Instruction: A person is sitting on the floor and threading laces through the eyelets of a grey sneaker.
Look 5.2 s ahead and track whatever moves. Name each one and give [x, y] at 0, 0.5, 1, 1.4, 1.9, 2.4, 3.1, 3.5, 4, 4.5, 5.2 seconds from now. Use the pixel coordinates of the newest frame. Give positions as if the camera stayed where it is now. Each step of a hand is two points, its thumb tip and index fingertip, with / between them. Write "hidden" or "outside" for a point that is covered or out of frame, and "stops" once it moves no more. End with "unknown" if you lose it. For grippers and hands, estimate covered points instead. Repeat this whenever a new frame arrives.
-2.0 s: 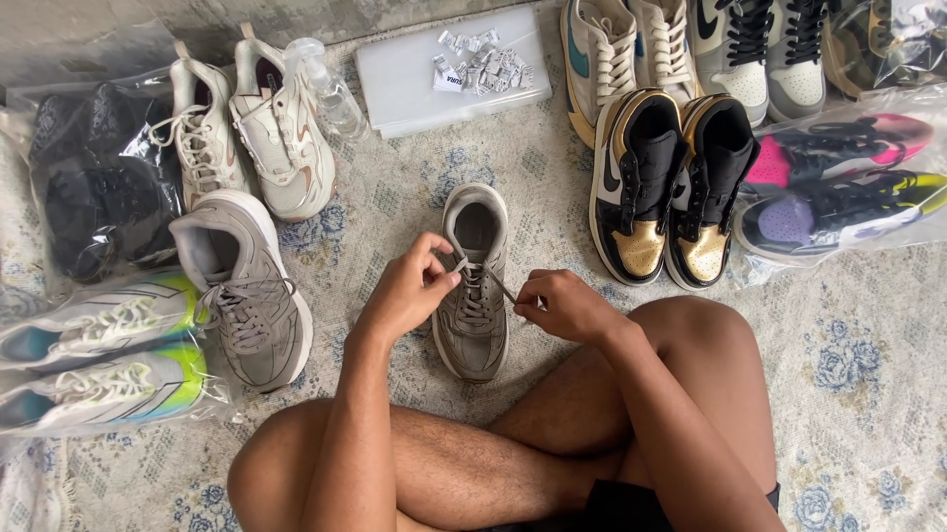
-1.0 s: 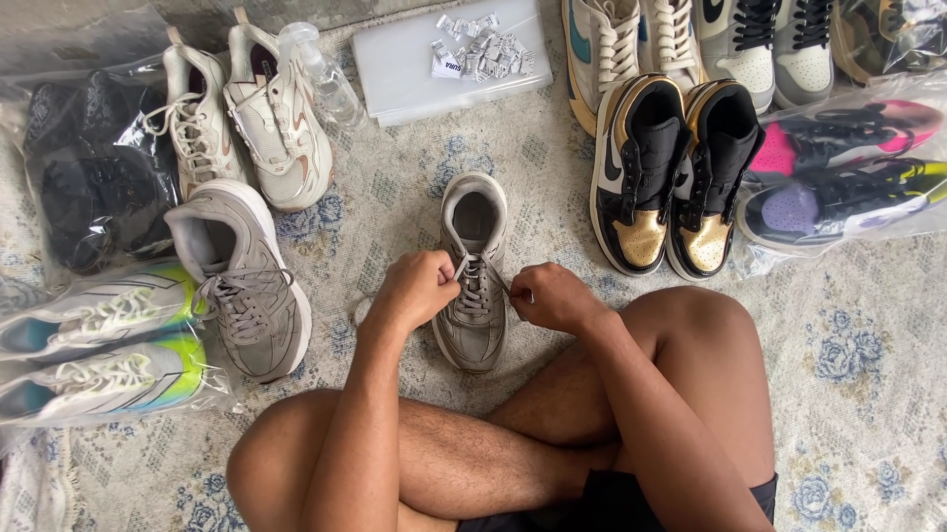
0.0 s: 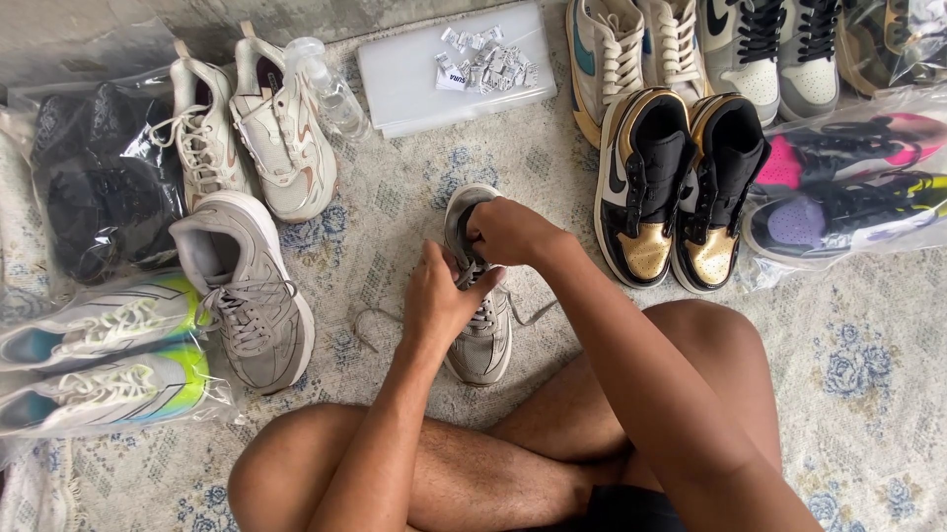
grey sneaker: [476, 285] [474, 282] [472, 283] [477, 280] [478, 280] [474, 280] [482, 279] [484, 274] [483, 275] [486, 274] [489, 267]
grey shoelace: [479, 293] [479, 282] [475, 280] [482, 276] [479, 278] [475, 288] [482, 283] [485, 280] [485, 277] [484, 269] [495, 269]
left hand: [502, 274]/[453, 261] [476, 289]/[472, 288] [477, 286]/[460, 268] [475, 286]/[468, 282] [496, 330]/[494, 336] [466, 255]/[464, 243] [482, 249]/[477, 254] [478, 250]/[473, 254] [483, 249]/[478, 253] [475, 237]/[473, 243] [479, 241]/[479, 252]
right hand: [479, 249]/[479, 251] [479, 260]/[481, 255] [474, 255]/[475, 257] [475, 255]/[477, 255] [485, 251]/[484, 253] [477, 279]/[475, 259] [497, 289]/[498, 283] [480, 305]/[513, 258] [489, 303]/[519, 225] [466, 320]/[510, 231] [496, 336]/[512, 234]

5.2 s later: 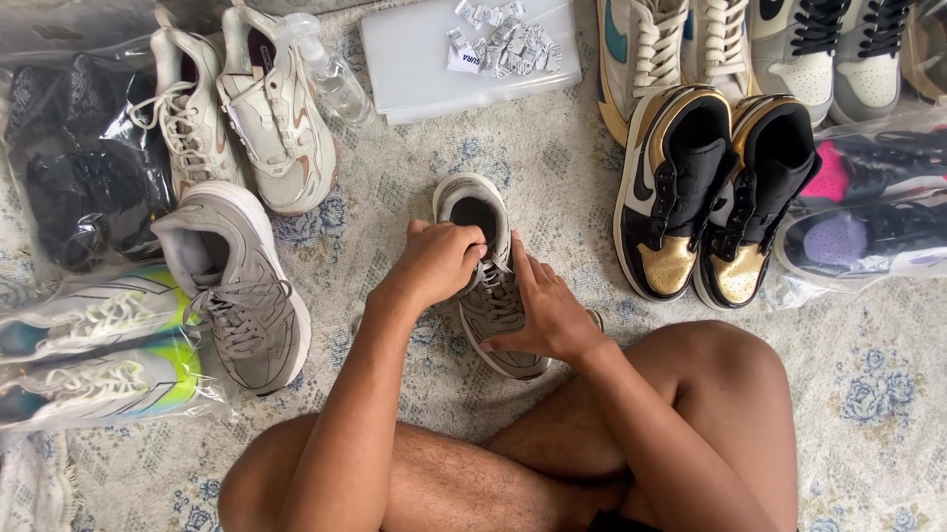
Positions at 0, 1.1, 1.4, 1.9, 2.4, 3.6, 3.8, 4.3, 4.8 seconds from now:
left hand: [476, 247]/[477, 258] [474, 283]/[474, 259] [471, 276]/[476, 257] [487, 269]/[481, 264] [490, 256]/[483, 267] [474, 267]/[477, 270] [476, 251]/[473, 241] [471, 253]/[470, 258] [470, 234]/[465, 229]
right hand: [492, 349]/[513, 237] [470, 335]/[509, 243] [469, 325]/[510, 242] [494, 285]/[512, 271] [502, 273]/[512, 271] [506, 276]/[515, 273] [476, 322]/[529, 229] [471, 324]/[508, 241] [477, 305]/[521, 245]

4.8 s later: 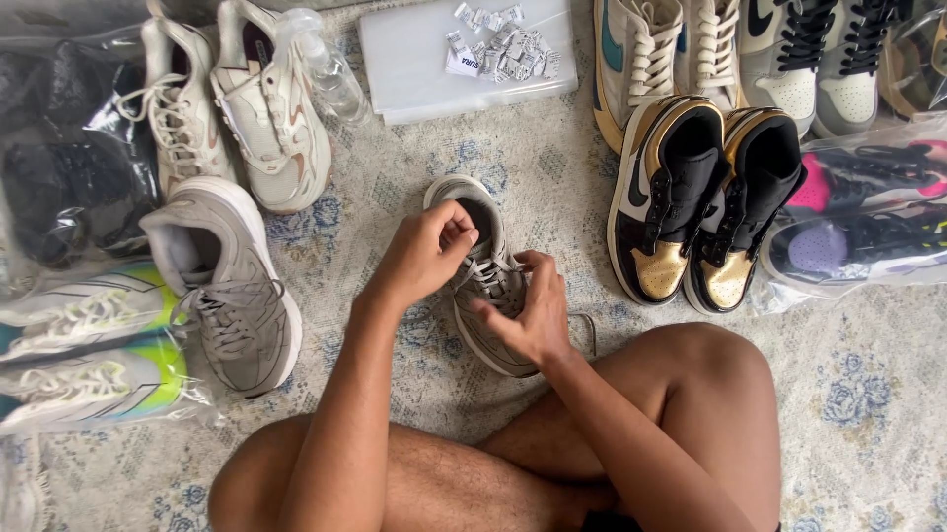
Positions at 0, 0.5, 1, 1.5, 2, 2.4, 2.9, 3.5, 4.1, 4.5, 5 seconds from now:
grey sneaker: [484, 276] [486, 295] [498, 321] [489, 300] stops
grey shoelace: [490, 276] [488, 304] [497, 357] [487, 347] [496, 336] [491, 325] [492, 338] [498, 340] [498, 336] [499, 376] [491, 372]
left hand: [472, 239]/[467, 234] [477, 294]/[458, 298] [482, 345]/[486, 351] [499, 382]/[489, 390] [492, 388]/[478, 410] [507, 332]/[476, 316] [496, 319]/[481, 315] [493, 333]/[491, 329] [500, 391]/[485, 414] [466, 451]/[469, 476] [444, 408]/[435, 445]
right hand: [476, 309]/[520, 252] [498, 300]/[515, 303] [520, 304]/[545, 343] [499, 362]/[499, 378] [493, 370]/[494, 367] [484, 361]/[476, 373] [496, 377]/[489, 386] [512, 372]/[508, 364] [492, 346]/[501, 339] [502, 342]/[507, 347] [498, 344]/[508, 345]

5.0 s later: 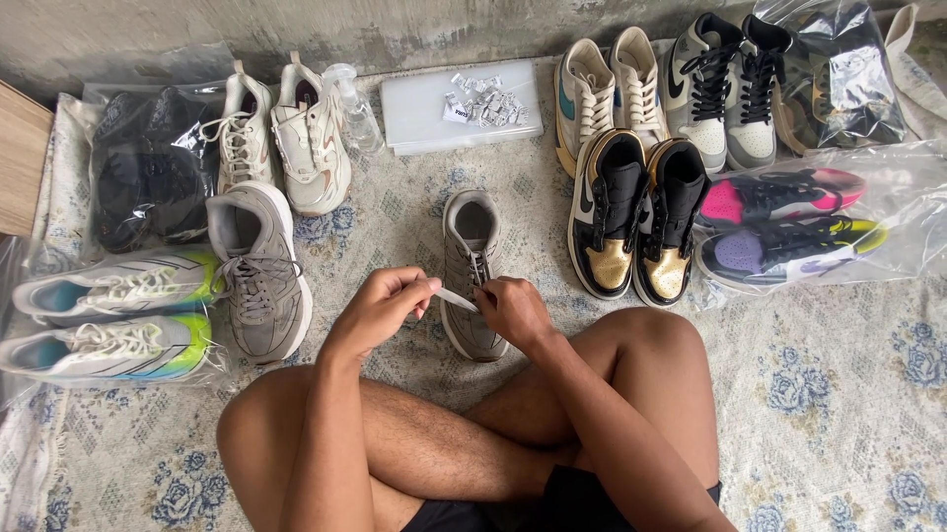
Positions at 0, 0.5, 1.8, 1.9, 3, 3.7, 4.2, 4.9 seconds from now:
left hand: [432, 285]/[423, 313] [403, 266]/[418, 295] [438, 280]/[446, 278] [440, 280]/[446, 277] [455, 279]/[457, 269] [450, 282]/[449, 275] [458, 267]/[462, 251] [452, 257]/[461, 243]
right hand: [478, 296]/[486, 303] [481, 299]/[491, 302] [465, 286]/[456, 281] [462, 287]/[458, 272] [469, 278]/[468, 279] [466, 288]/[464, 284] [468, 283]/[466, 297] [481, 270]/[478, 282]

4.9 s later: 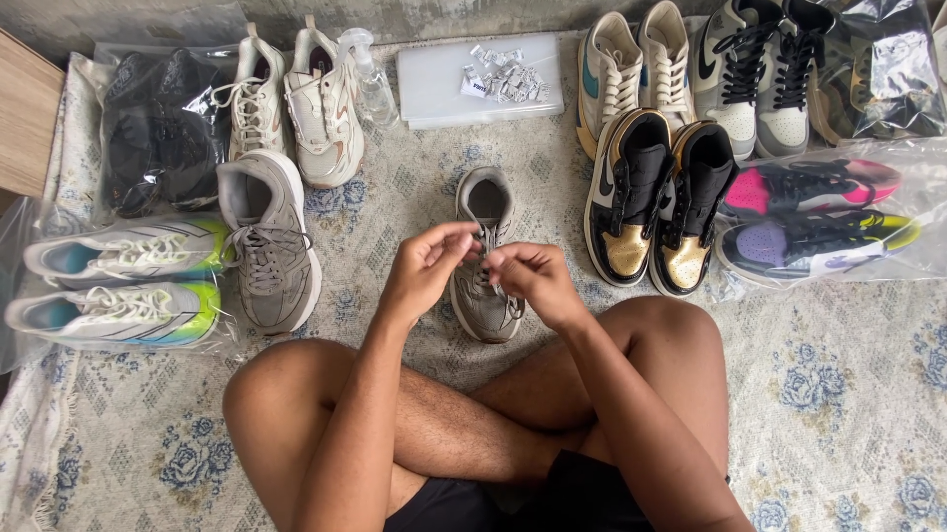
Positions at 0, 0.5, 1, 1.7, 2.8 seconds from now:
grey sneaker: [485, 256] [485, 256] [485, 256] [485, 253] [464, 239]
grey shoelace: [490, 270] [510, 291] [508, 282] [487, 252] [450, 239]
left hand: [467, 240]/[477, 226] [490, 325]/[507, 300] [496, 313]/[495, 310] [522, 258]/[445, 219] [428, 258]/[412, 281]
right hand: [496, 255]/[493, 267] [567, 220]/[558, 219] [561, 219]/[547, 221] [497, 198]/[492, 156] [546, 234]/[550, 222]

